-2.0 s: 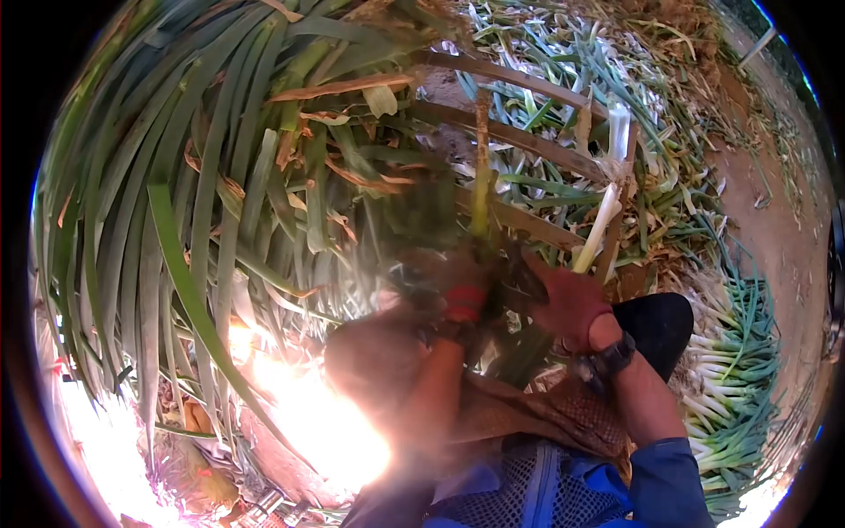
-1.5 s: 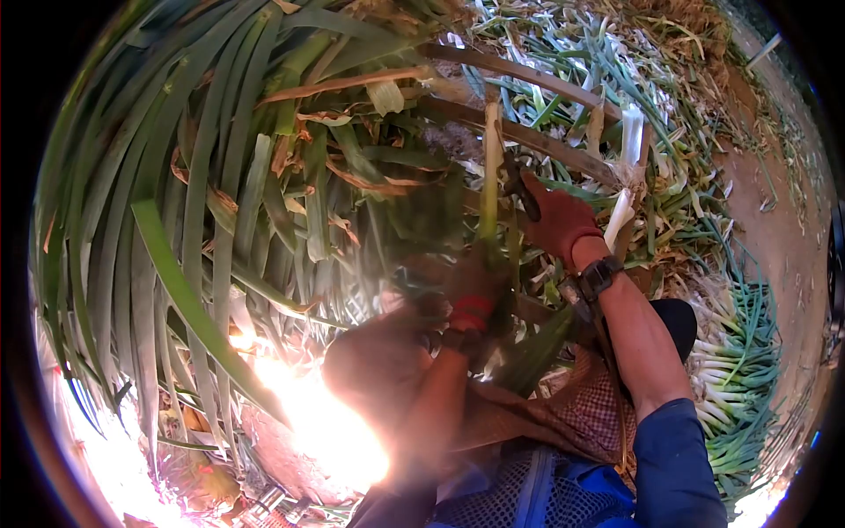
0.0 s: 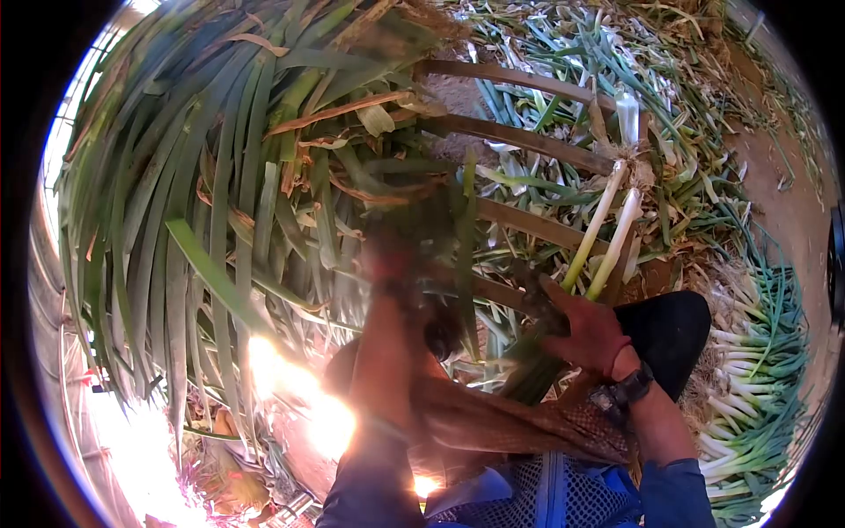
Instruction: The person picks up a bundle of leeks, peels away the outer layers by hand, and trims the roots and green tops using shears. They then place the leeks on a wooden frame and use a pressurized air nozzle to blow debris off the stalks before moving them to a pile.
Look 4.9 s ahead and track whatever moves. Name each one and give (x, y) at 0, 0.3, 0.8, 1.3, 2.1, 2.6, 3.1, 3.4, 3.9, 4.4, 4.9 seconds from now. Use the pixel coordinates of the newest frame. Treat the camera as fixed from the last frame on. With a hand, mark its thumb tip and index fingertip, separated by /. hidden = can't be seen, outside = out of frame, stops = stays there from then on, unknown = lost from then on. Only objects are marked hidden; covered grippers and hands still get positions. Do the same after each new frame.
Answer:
air nozzle gun: (543, 304) (566, 273) (587, 284) (582, 358) (602, 237) (564, 359) (580, 286) (595, 231) (579, 363) (577, 358) (605, 256)
leek: hidden (489, 185) (580, 223) (579, 240) (574, 226) (568, 236) (562, 241) (562, 235) (561, 246) stops
leek: hidden (503, 184) (590, 221) (588, 236) stops
leek: hidden (475, 183) (563, 215) (559, 221) (546, 213) stops
left hand: (422, 235)/(395, 227) (499, 240)/(472, 227) (477, 348)/(464, 327) (530, 308)/(530, 288) (526, 293)/(537, 275) (538, 285)/(530, 270) (535, 296)/(524, 278) (533, 297)/(523, 278) (539, 297)/(521, 280) stops
right hand: (548, 340)/(548, 278) (567, 327)/(574, 262) (581, 333)/(598, 268) (576, 401)/(596, 337) (597, 278)/(617, 229) (563, 390)/(582, 330) (576, 327)/(595, 269) (591, 274)/(608, 223) (574, 405)/(594, 344) (573, 393)/(595, 335) (598, 295)/(619, 243)

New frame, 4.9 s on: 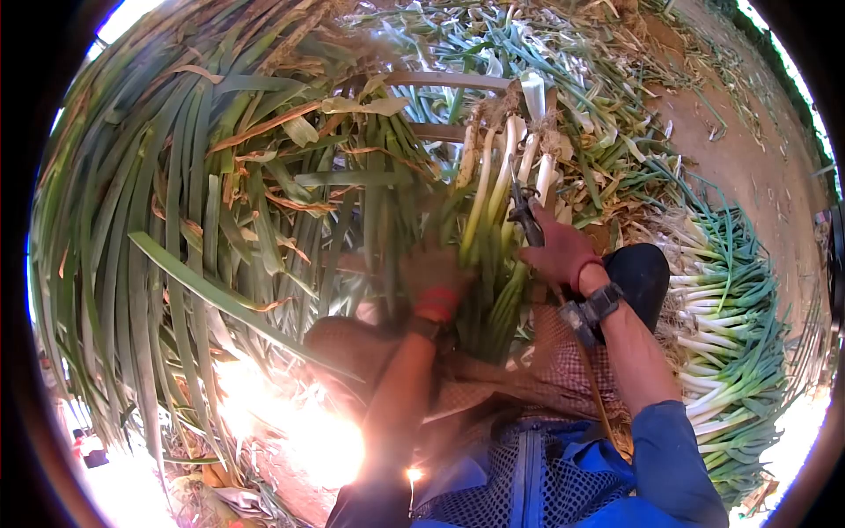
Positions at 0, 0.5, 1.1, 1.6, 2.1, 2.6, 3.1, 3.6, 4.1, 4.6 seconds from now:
air nozzle gun: (524, 215) (525, 252) (522, 325) (515, 345) (528, 310) (520, 304) (497, 285) (491, 221) (490, 169) (507, 288)
leek: (477, 209) (477, 210) (467, 211) (460, 206) (483, 215) (524, 222) (521, 204) stops
leek: (498, 195) (498, 195) (487, 200) (482, 205) (491, 206) (518, 213) (511, 202) stops
left hand: (477, 267)/(452, 253) (478, 269)/(455, 253) (463, 270)/(443, 261) (455, 269)/(438, 266) (485, 262)/(469, 245) (498, 293)/(489, 276) (436, 263)/(425, 250) (425, 247)/(409, 241) (444, 261)/(429, 241) (441, 237)/(442, 220)
right hand: (525, 251)/(537, 202) (528, 286)/(538, 238) (526, 372)/(533, 309) (526, 380)/(531, 311) (530, 346)/(537, 287) (525, 342)/(526, 278) (504, 316)/(504, 259) (499, 252)/(498, 203) (493, 196)/(498, 157) (517, 321)/(510, 264)

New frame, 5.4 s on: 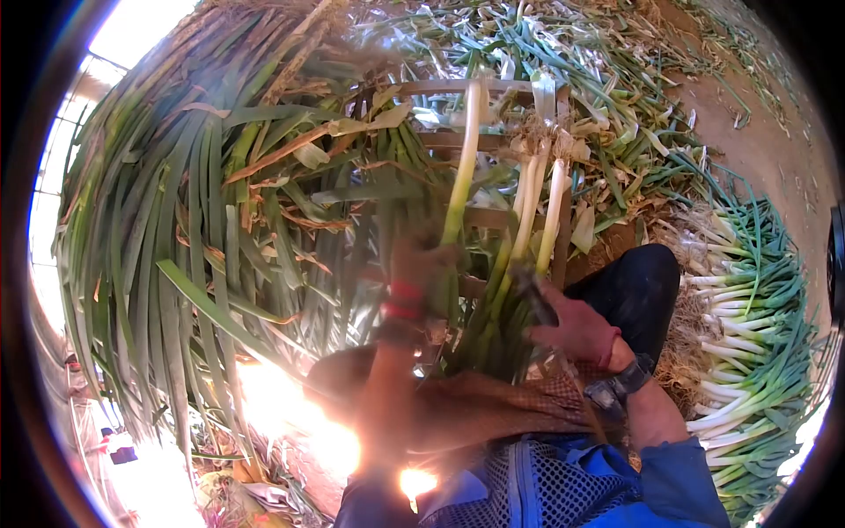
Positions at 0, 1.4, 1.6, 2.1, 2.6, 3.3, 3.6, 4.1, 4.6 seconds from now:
air nozzle gun: (533, 296) (503, 276) (505, 272) (508, 265) (463, 249) (436, 174) (467, 229) (464, 194) (500, 239)
leek: (461, 189) (508, 192) stops
leek: hidden (429, 193) (424, 208) (434, 181) (418, 187) (424, 193) (435, 192) (460, 204) (487, 200)
left hand: (457, 248)/(452, 219) (415, 258)/(408, 235) (418, 320)/(409, 293) (440, 226)/(421, 210) (441, 241)/(421, 233) (442, 240)/(429, 234) (460, 260)/(451, 258) (495, 292)/(478, 286) (527, 334)/(513, 331)
right hand: (531, 328)/(546, 269) (508, 325)/(515, 257) unknown

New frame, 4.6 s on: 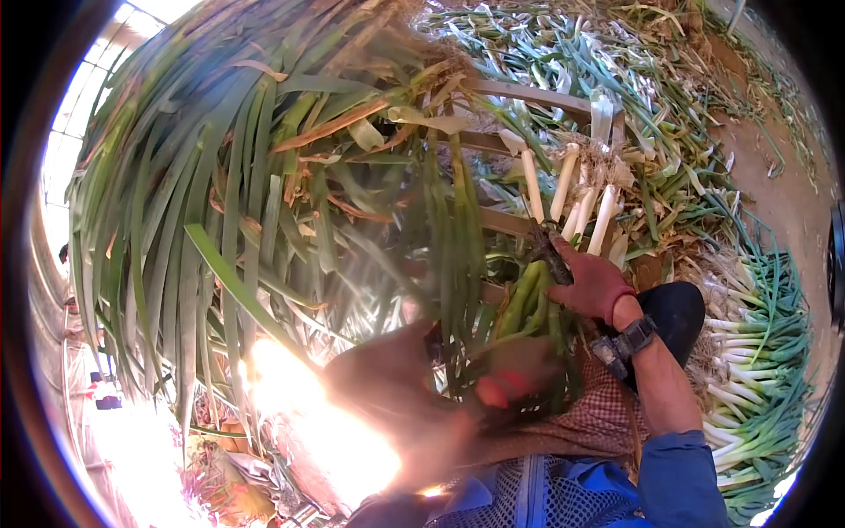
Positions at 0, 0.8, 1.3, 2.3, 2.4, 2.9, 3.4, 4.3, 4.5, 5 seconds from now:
air nozzle gun: (551, 256) (482, 180) (501, 224) (532, 293) (539, 304) (554, 302) (572, 273) (582, 259) (585, 260) (594, 245)
leek: (462, 195) (454, 168) (471, 189) (486, 225) (487, 227) (503, 219) hidden hidden hidden hidden
loose leek leaves: hidden hidden hidden hidden hidden hidden hidden (500, 98) (543, 87) (577, 14)
left hand: (560, 353)/(546, 349) (476, 197)/(456, 187) (490, 223)/(468, 217) (499, 296)/(486, 284) (498, 296)/(490, 288) (498, 279)/(506, 270) (515, 65)/(496, 54) (518, 117)/(507, 116) (554, 95)/(550, 92) (535, 10)/(519, 3)
right hand: (550, 294)/(554, 238) (490, 202)/(489, 165) (507, 248)/(505, 204) (537, 324)/(537, 268) (544, 340)/(544, 281) (561, 341)/(562, 279) (576, 315)/(581, 252) (585, 302)/(595, 247) (587, 303)/(598, 245) (590, 290)/(605, 236)

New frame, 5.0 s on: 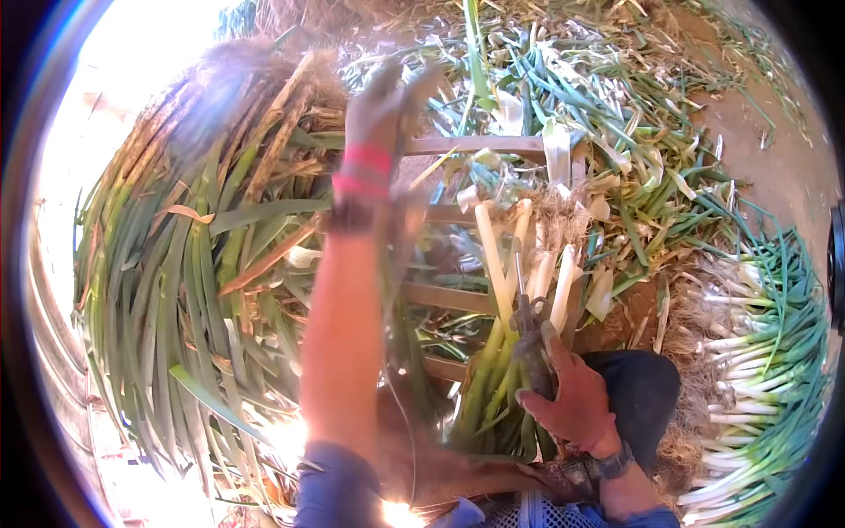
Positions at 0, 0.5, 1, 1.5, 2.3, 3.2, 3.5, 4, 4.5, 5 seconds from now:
air nozzle gun: (531, 346) (483, 381) (441, 400) (420, 338) (402, 292) (445, 318) (470, 414) (459, 416) (456, 378) (448, 381)
leek: hidden (395, 259) (411, 299) (407, 293) (405, 277) (433, 290) (442, 288) (444, 292) (497, 301) (474, 286)
left hand: (414, 80)/(404, 70) (406, 299)/(383, 274) (422, 362)/(407, 340) (421, 354)/(400, 328) (419, 356)/(407, 327) (440, 387)/(431, 361) (431, 376)/(428, 356) (436, 380)/(433, 347) (459, 394)/(459, 370) (387, 288)/(371, 279)
right hand: (524, 397)/(545, 331) (490, 422)/(493, 360) (452, 432)/(451, 373) (428, 365)/(421, 312) (416, 322)/(417, 277) (456, 350)/(456, 292) (482, 447)/(483, 385) (471, 450)/(472, 386) (464, 416)/(464, 353) (458, 414)/(455, 356)

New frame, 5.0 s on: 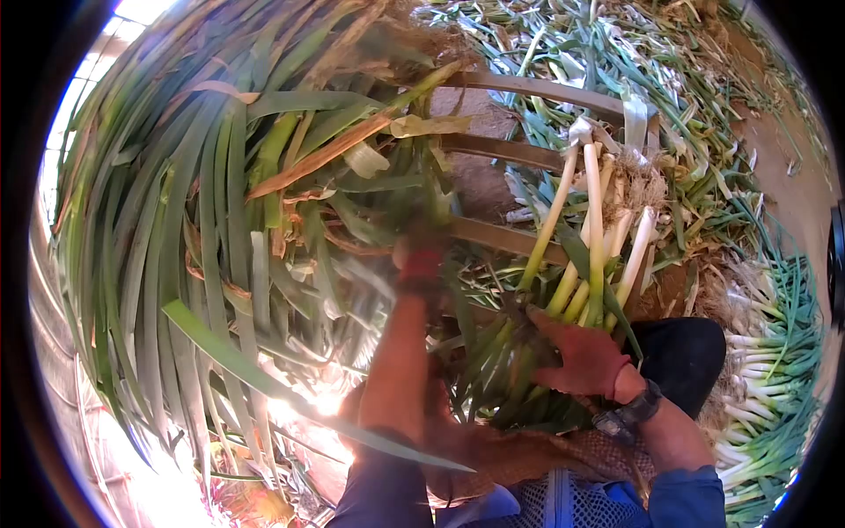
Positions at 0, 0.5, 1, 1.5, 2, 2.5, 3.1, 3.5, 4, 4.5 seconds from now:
air nozzle gun: (531, 333) (522, 333) (513, 330) (482, 311) (486, 311) (459, 213) (504, 302) (532, 280) (525, 293) (526, 304)
leek: (429, 191) (453, 246) (443, 220) (442, 227) (444, 221) (444, 223) (472, 224) (485, 219) (485, 219) (458, 196)
leek: hidden hidden hidden hidden hidden hidden hidden (407, 212) (461, 214) (451, 198)
left hand: (450, 222)/(428, 210) (483, 365)/(468, 352) (456, 267)/(447, 259) (465, 281)/(457, 274) (465, 277)/(453, 276) (464, 283)/(452, 276) (498, 310)/(485, 308) (424, 259)/(396, 234) (485, 363)/(490, 351) (461, 243)/(440, 245)
right hand: (541, 373)/(540, 304) (533, 377)/(531, 307) (523, 375)/(518, 306) (497, 345)/(492, 282) (500, 345)/(495, 281) (471, 249)/(471, 191) (517, 335)/(510, 269) (541, 324)/(539, 256) (536, 338)/(535, 265) (537, 351)/(538, 278)

